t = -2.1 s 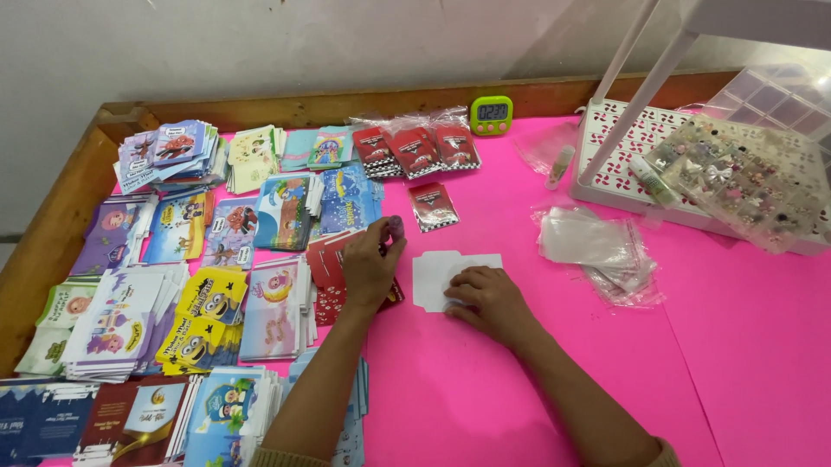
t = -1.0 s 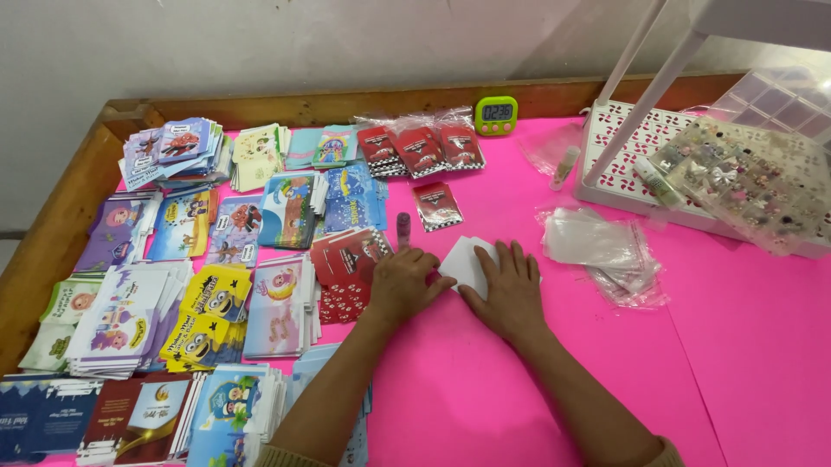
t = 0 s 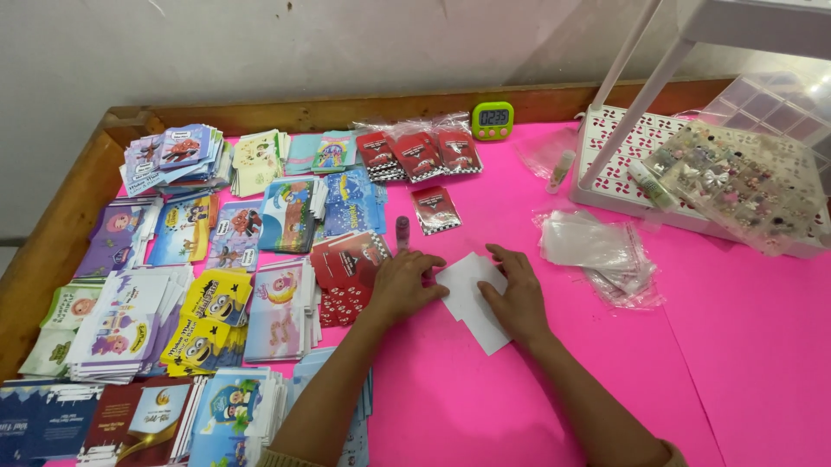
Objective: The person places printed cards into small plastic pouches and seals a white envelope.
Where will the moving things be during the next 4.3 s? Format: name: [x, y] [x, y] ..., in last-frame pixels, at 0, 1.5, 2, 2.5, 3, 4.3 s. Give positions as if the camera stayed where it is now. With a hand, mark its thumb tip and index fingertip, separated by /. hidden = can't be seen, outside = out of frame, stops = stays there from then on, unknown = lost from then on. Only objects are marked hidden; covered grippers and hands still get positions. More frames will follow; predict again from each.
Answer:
red Cars envelope with white inside: [478, 301] [460, 329] [460, 332] [460, 337] [462, 332] [448, 323]
left hand: [446, 291]/[444, 266] [444, 282]/[448, 282] [448, 282]/[443, 290] [456, 293]/[452, 296] [442, 301]/[438, 307] [449, 314]/[442, 283]
right hand: [485, 284]/[489, 248] [476, 287]/[471, 285] [476, 292]/[470, 291] [475, 294]/[470, 293] [484, 297]/[476, 293] [473, 303]/[475, 286]

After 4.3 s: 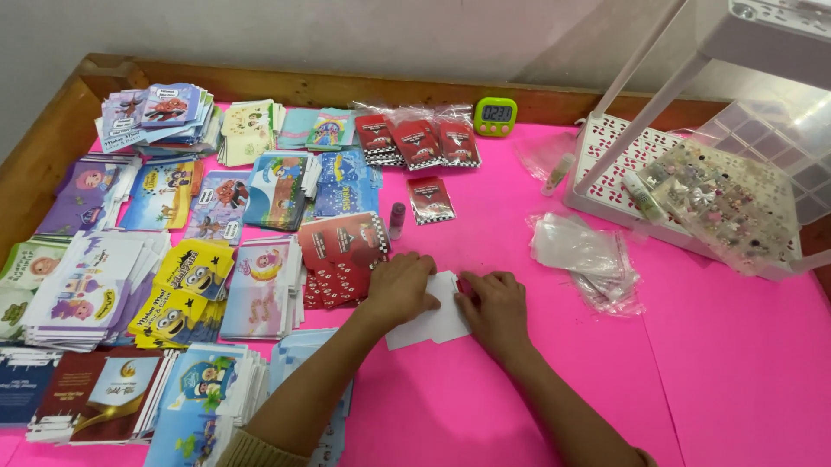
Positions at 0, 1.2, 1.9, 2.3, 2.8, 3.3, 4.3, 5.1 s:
left hand: [435, 305]/[431, 273] [434, 279]/[437, 275] [435, 287]/[434, 285] [437, 284]/[432, 293] [440, 287]/[439, 292] [434, 293]/[435, 298] [439, 317]/[443, 301] [423, 321]/[427, 319]
right hand: [459, 295]/[462, 279] [476, 288]/[471, 268] [469, 290]/[463, 284] [469, 298]/[463, 294] [470, 299]/[463, 296] [473, 298]/[462, 298] [473, 316]/[459, 300] [469, 329]/[466, 307]

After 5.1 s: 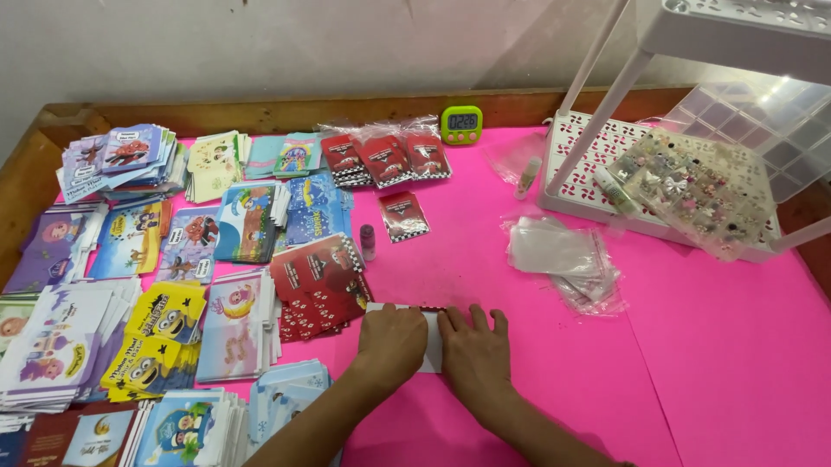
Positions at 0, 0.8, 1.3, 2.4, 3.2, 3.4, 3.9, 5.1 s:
red Cars envelope with white inside: [421, 337] [429, 344] [430, 328] [435, 337] [441, 305] [446, 309] [453, 304] [456, 290]
left hand: [406, 338]/[410, 336] [407, 331]/[414, 318] [413, 297]/[415, 283] [437, 306]/[438, 279] [422, 295]/[421, 276] [425, 296]/[427, 273] [421, 284]/[433, 283] [457, 314]/[454, 304]
right hand: [453, 342]/[448, 320] [447, 319]/[441, 312] [469, 317]/[462, 313] [447, 314]/[444, 310] [472, 299]/[462, 290] [474, 294]/[467, 287] [476, 286]/[473, 278] [481, 288]/[474, 283]

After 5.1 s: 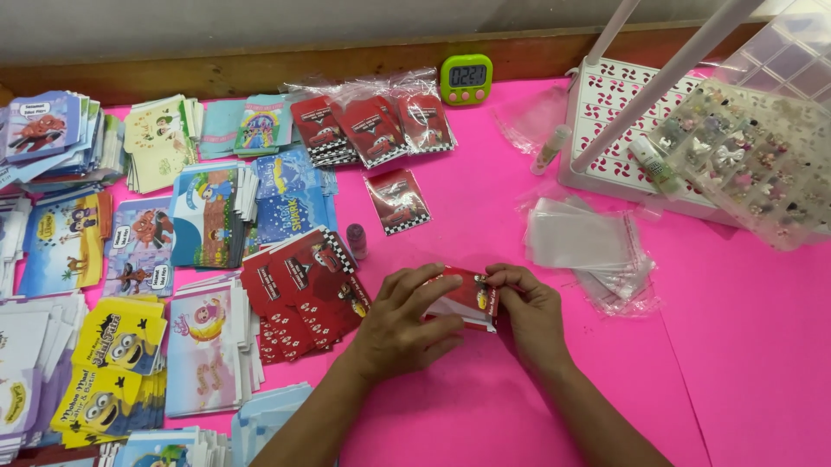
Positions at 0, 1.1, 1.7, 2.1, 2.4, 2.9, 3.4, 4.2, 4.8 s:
red Cars envelope with white inside: [464, 298] [451, 300] [451, 296] [449, 303] [447, 320] [444, 334] [453, 321] [450, 291] [472, 263]
left hand: [466, 331]/[462, 322] [436, 297]/[437, 288] [432, 289]/[428, 283] [430, 291]/[431, 286] [432, 303]/[436, 303] [449, 313]/[443, 313] [439, 309]/[436, 313] [442, 308]/[444, 278] [438, 300]/[437, 261]
right hand: [491, 291]/[484, 287] [478, 298]/[489, 281] [477, 296]/[489, 286] [480, 295]/[499, 280] [477, 305]/[474, 280] [466, 301]/[462, 306] [488, 292]/[481, 283] [478, 289]/[476, 284] [489, 279]/[486, 273]

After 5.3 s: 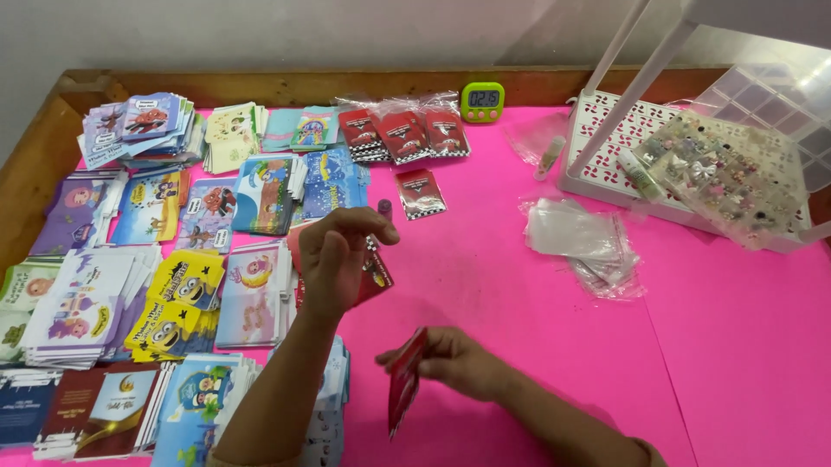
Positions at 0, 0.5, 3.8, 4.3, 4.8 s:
red Cars envelope with white inside: [405, 379] [342, 429] [453, 266] [453, 261] [458, 256]
right hand: [413, 366]/[394, 361] [369, 423]/[373, 418] [470, 275]/[471, 272] stops

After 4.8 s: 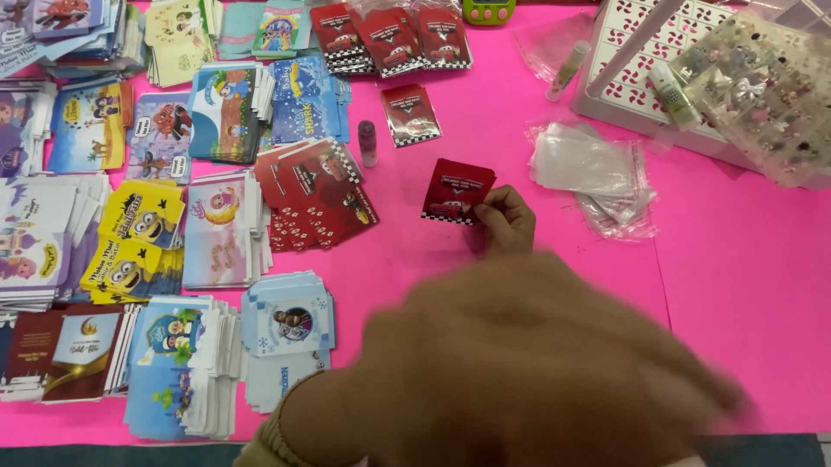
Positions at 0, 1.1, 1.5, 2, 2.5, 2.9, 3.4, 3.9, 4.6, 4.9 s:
red Cars envelope with white inside: [457, 192] [461, 202] [456, 203] [468, 193] [474, 188] [482, 181] [466, 169] stops
clear plastic pouch: hidden hidden hidden hidden hidden hidden hidden [587, 157] [521, 179] [476, 175]
right hand: [476, 209]/[478, 207] [479, 190]/[479, 196] [472, 194]/[472, 200] [482, 184]/[478, 190] [492, 179]/[488, 185] [503, 179]/[501, 180] [516, 182]/[521, 165] [575, 179]/[589, 169] [511, 178]/[510, 173] [478, 199]/[472, 200]

